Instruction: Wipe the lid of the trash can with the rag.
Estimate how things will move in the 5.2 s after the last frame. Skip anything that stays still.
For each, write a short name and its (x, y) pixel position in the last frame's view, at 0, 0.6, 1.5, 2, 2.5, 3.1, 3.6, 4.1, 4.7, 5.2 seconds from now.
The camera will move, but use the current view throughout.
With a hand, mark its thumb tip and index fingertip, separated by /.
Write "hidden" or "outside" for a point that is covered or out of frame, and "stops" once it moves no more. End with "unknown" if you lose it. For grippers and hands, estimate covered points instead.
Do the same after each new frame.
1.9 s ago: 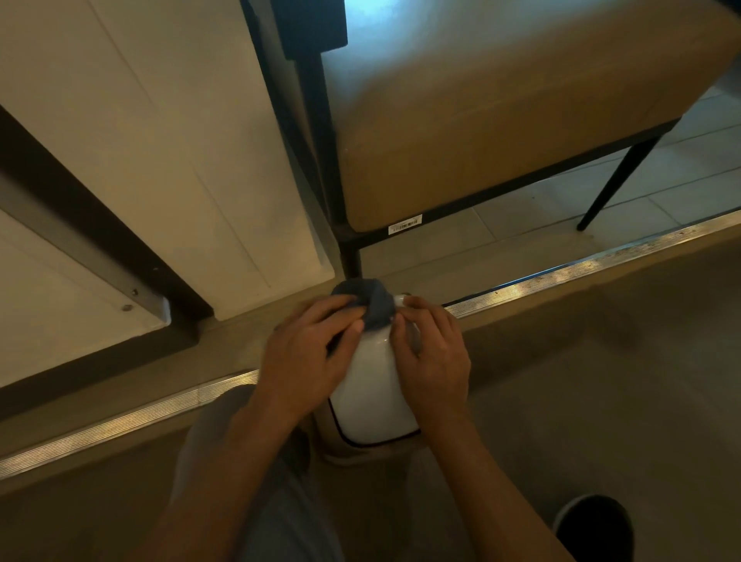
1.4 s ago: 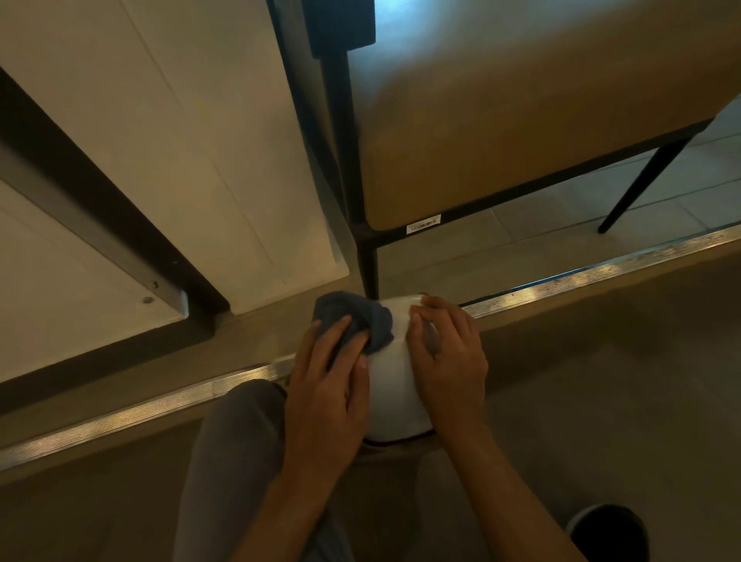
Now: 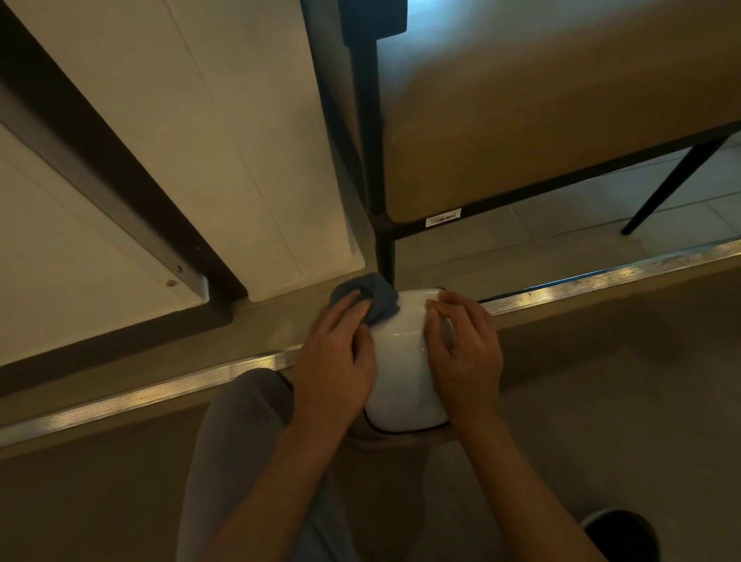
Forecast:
blue rag: (364, 302) (365, 294) (357, 348) (363, 303) (370, 290) (376, 313) (380, 306) (403, 372) (385, 393) (367, 351)
left hand: (364, 326)/(364, 298) (368, 313)/(369, 286) (374, 384)/(353, 343) (380, 333)/(374, 301) (390, 311)/(383, 287) (393, 350)/(388, 314) (400, 339)/(398, 309) (397, 417)/(415, 382) (370, 427)/(392, 401) (358, 387)/(368, 350)
right hand: (434, 315)/(433, 306) (435, 313)/(432, 305) (433, 318)/(434, 303) (434, 316)/(433, 301) (435, 317)/(433, 304) (433, 317)/(433, 304) (436, 318)/(433, 302) (451, 311)/(433, 298) (451, 307)/(432, 300) (446, 312)/(430, 303)

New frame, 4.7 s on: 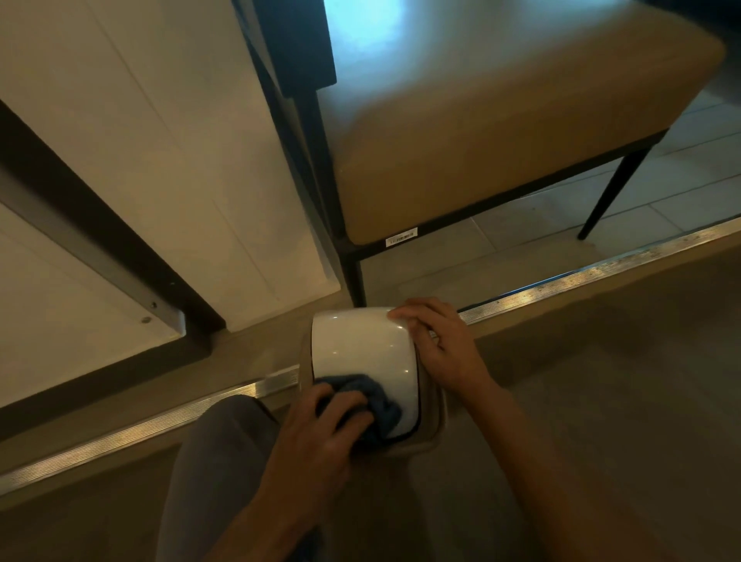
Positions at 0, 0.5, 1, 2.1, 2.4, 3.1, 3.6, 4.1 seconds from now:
blue rag: (358, 408) (335, 368) (350, 330) (338, 325) (343, 325) (344, 358) (344, 352) (345, 341)
left hand: (346, 443)/(364, 415) (328, 403)/(336, 367) (354, 320)/(359, 300) (359, 331)/(351, 304) (355, 320)/(352, 301) (334, 288)/(323, 292) (334, 282)/(341, 263) (325, 285)/(334, 283)
right hand: (412, 319)/(395, 314) (408, 324)/(393, 317) (410, 330)/(395, 323) (413, 306)/(398, 299) (404, 310)/(394, 300) (375, 286)/(376, 277) (366, 297)/(364, 272) (371, 280)/(364, 268)

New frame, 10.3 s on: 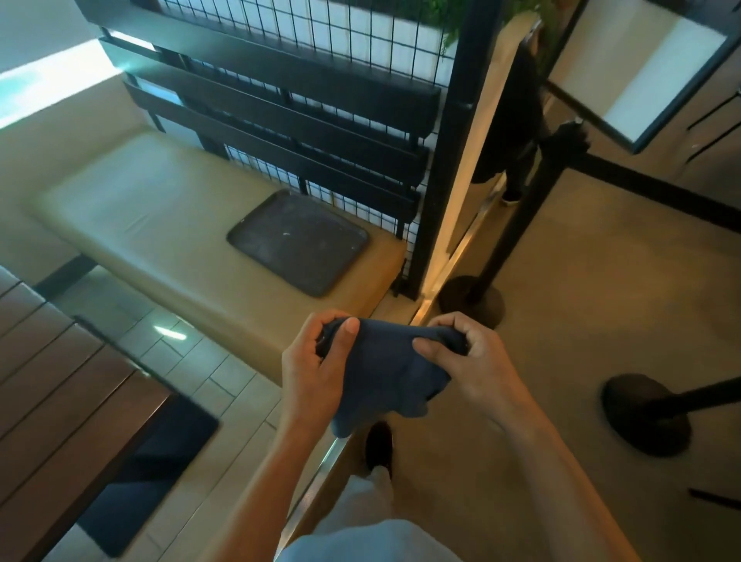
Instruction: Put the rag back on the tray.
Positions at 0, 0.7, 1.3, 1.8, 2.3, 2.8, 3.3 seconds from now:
blue rag: (386, 369) (361, 224) (383, 205) (356, 206) (319, 217) (320, 238) (315, 253)
left hand: (352, 321)/(354, 317) (333, 206)/(332, 200) (356, 194)/(354, 196) (328, 194)/(325, 200) (290, 210)/(289, 216) (293, 236)/(293, 239) (286, 246)/(284, 248)
right hand: (415, 341)/(421, 332) (375, 204)/(379, 202) (385, 187)/(384, 187) (356, 187)/(354, 187) (316, 199)/(316, 199) (316, 225)/(317, 225) (309, 232)/(307, 232)

